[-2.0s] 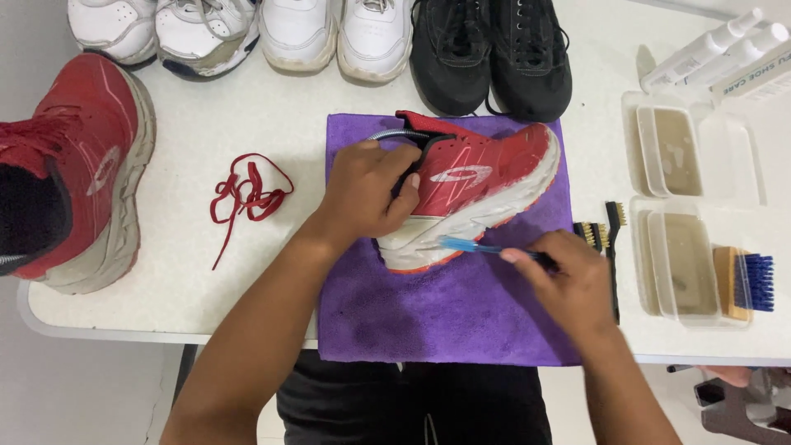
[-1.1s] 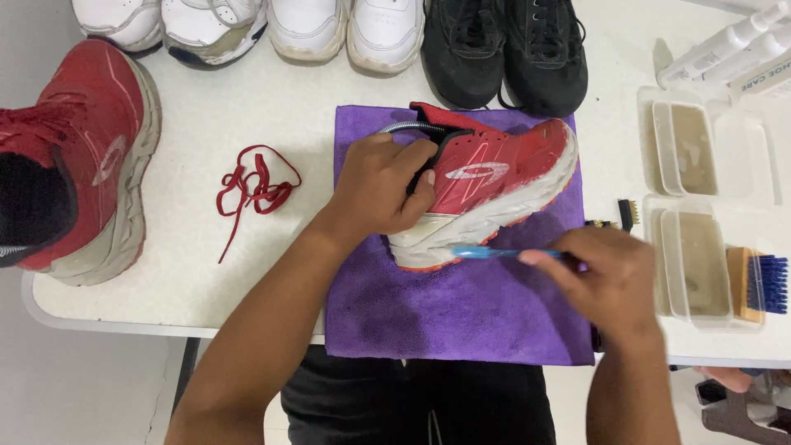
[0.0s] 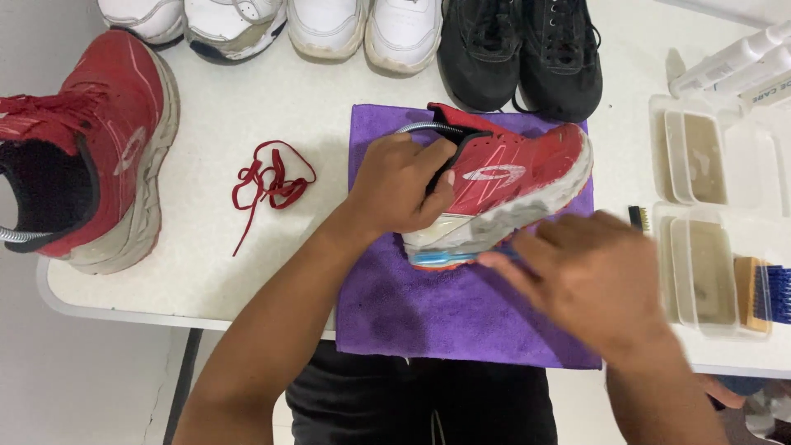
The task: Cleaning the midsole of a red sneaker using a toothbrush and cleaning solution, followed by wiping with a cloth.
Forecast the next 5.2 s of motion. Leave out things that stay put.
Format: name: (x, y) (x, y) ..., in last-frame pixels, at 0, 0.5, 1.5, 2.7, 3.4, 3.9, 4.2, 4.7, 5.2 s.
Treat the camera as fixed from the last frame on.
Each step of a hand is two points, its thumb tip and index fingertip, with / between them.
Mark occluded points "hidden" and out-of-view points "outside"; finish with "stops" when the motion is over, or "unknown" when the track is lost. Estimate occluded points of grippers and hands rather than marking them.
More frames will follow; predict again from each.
blue toothbrush: (472, 257) (432, 250) (464, 270) (522, 238) (557, 229) (533, 234) (551, 232) (531, 229) (504, 246)
right hand: (475, 259)/(539, 265) (443, 237)/(482, 261) (469, 263)/(516, 272) (532, 241)/(560, 251) (568, 230)/(595, 239) (543, 236)/(570, 243) (565, 232)/(592, 241) (543, 226)/(569, 235) (516, 242)/(544, 249)

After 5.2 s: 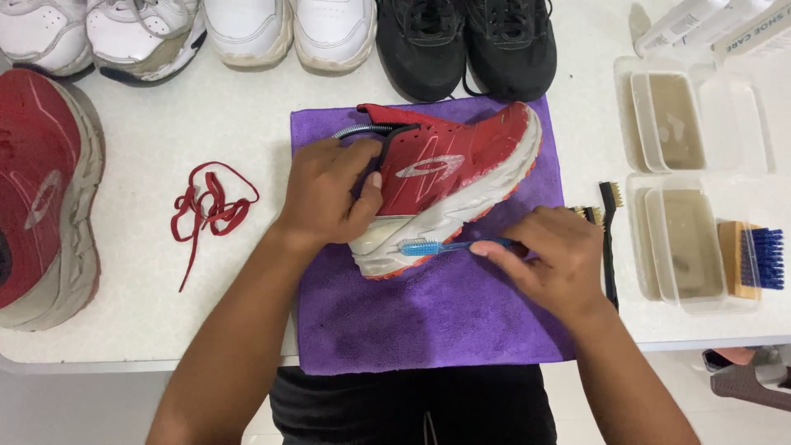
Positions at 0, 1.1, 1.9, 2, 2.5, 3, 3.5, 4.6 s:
blue toothbrush: (462, 246) (499, 210) (538, 167) (506, 186) (534, 178) (562, 152) (561, 160) (569, 156)
right hand: (474, 241)/(504, 245) (509, 207)/(553, 213) (536, 145)/(596, 159) (511, 162)/(573, 183) (563, 136)/(593, 175) (592, 112)/(630, 157) (587, 122)/(616, 165) (607, 118)/(621, 160)

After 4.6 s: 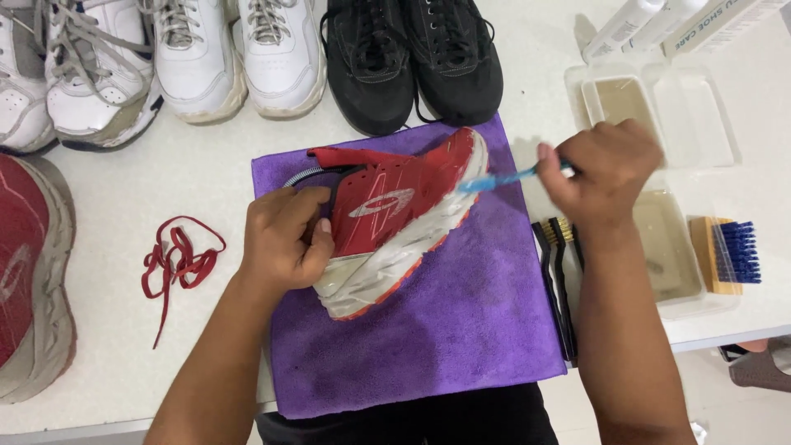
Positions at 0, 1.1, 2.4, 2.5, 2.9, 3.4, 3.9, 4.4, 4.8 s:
blue toothbrush: (517, 177) (526, 137) (497, 182) (455, 225) (453, 224) (476, 202) (497, 181) (506, 183) (500, 190)
right hand: (545, 139)/(568, 176) (558, 118)/(559, 150) (542, 142)/(553, 169) (477, 177)/(513, 202) (476, 178)/(507, 199) (510, 156)/(525, 182) (537, 135)/(556, 168) (548, 133)/(562, 173) (539, 143)/(554, 179)

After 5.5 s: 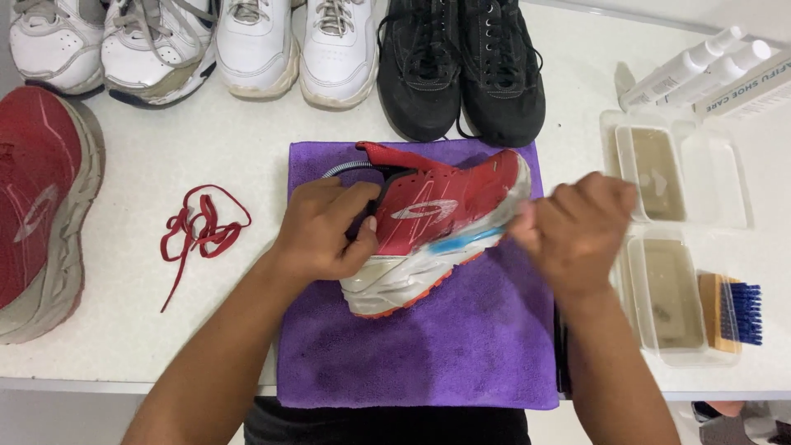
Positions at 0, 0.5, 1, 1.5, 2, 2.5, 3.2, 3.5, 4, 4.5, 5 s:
red sneaker without laces: (428, 224) (427, 222) (428, 222) (427, 223) (425, 223) (428, 223) (433, 202) (442, 196) (432, 238) (490, 197) (509, 217)
blue toothbrush: (488, 234) (505, 237) (503, 235) (529, 225) (567, 184) (573, 170) (589, 170) (585, 178) (577, 183) (592, 171) (618, 158)
left hand: (372, 215)/(387, 198) (373, 217)/(375, 201) (374, 213)/(376, 195) (376, 213)/(377, 195) (374, 211)/(373, 193) (377, 210)/(377, 194) (377, 182)/(363, 199) (345, 228)/(338, 207) (332, 217)/(343, 214) (409, 196)/(399, 220) (449, 183)/(444, 202)
right hand: (526, 197)/(539, 224) (548, 193)/(562, 223) (548, 194)/(559, 222) (579, 188)/(588, 220) (614, 169)/(616, 204) (621, 163)/(617, 197) (637, 166)/(626, 202) (639, 168)/(623, 202) (619, 167)/(616, 203) (638, 156)/(612, 190) (650, 159)/(622, 192)

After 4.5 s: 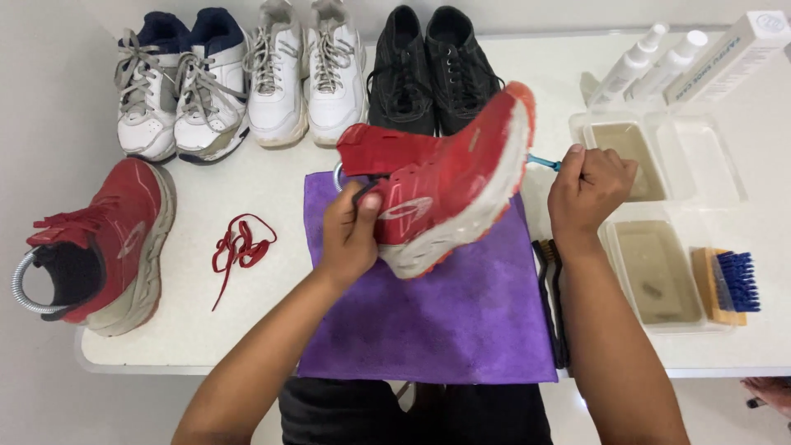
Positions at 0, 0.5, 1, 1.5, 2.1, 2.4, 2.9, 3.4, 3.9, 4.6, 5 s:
red sneaker without laces: (439, 188) (456, 202) (349, 156) (357, 157) (364, 161) (368, 164) (362, 164) (364, 236) (352, 240) (355, 254) (362, 270)
blue toothbrush: (548, 163) (567, 149) (488, 179) (483, 183) (630, 173) (619, 182) stops
purple microfiber cloth: (428, 284) (428, 284) (428, 284) (428, 284) (428, 284) (428, 284) (414, 273) (427, 348) (416, 287) (387, 289) (420, 300)
left hand: (372, 193)/(372, 215) (401, 180)/(404, 196) (287, 176)/(301, 188) (301, 171)/(309, 186) (310, 178)/(315, 187) (315, 180)/(319, 185) (306, 177)/(322, 183) (345, 275)/(334, 239) (344, 294)/(343, 276) (336, 293)/(333, 279) (339, 304)/(337, 297)
right hand: (583, 144)/(571, 177) (595, 145)/(580, 178) (507, 182)/(513, 186) (497, 182)/(505, 186) (668, 209)/(656, 181) (561, 239)/(557, 228) (513, 364)/(522, 358) (515, 411)/(528, 391) (360, 317)/(364, 271) (378, 344)/(375, 337) (475, 309)/(470, 308)

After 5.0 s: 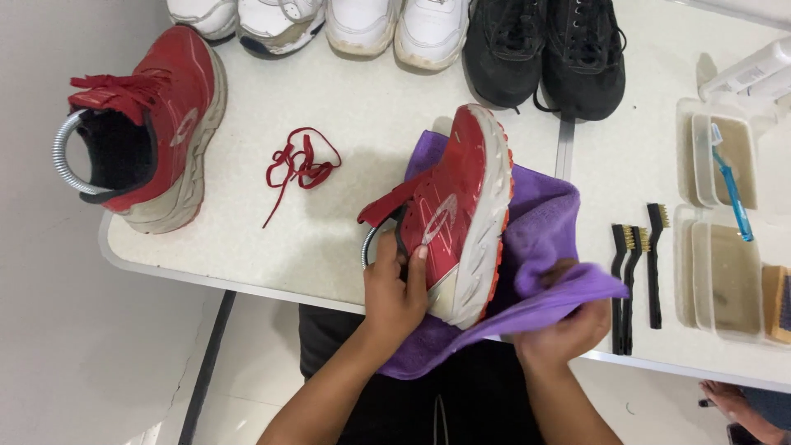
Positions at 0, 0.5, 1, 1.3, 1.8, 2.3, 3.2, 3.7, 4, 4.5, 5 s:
red sneaker without laces: (451, 220) (449, 209) (443, 210) (446, 218) (440, 198) (442, 194) (439, 188) (443, 214) (445, 214) (444, 192) (444, 206)
purple microfiber cloth: (525, 266) (501, 256) (486, 258) (532, 269) (469, 255) (467, 252) (476, 232) (499, 252) (525, 260) (509, 207) (492, 258)
left hand: (420, 251)/(415, 243) (421, 248)/(420, 233) (421, 251)/(418, 242) (417, 253)/(414, 244) (424, 257)/(413, 236) (421, 255)/(416, 234) (416, 246)/(414, 235) (418, 244)/(413, 229) (421, 247)/(408, 226) (420, 243)/(413, 224) (421, 244)/(405, 224)
right hand: (562, 284)/(551, 282) (477, 290)/(510, 228) (481, 270)/(492, 239) (528, 261)/(531, 255) (471, 278)/(481, 240) (481, 255)/(479, 242) (474, 243)/(508, 185) (514, 242)/(503, 216) (585, 272)/(589, 242) (473, 259)/(473, 214) (510, 270)/(502, 232)

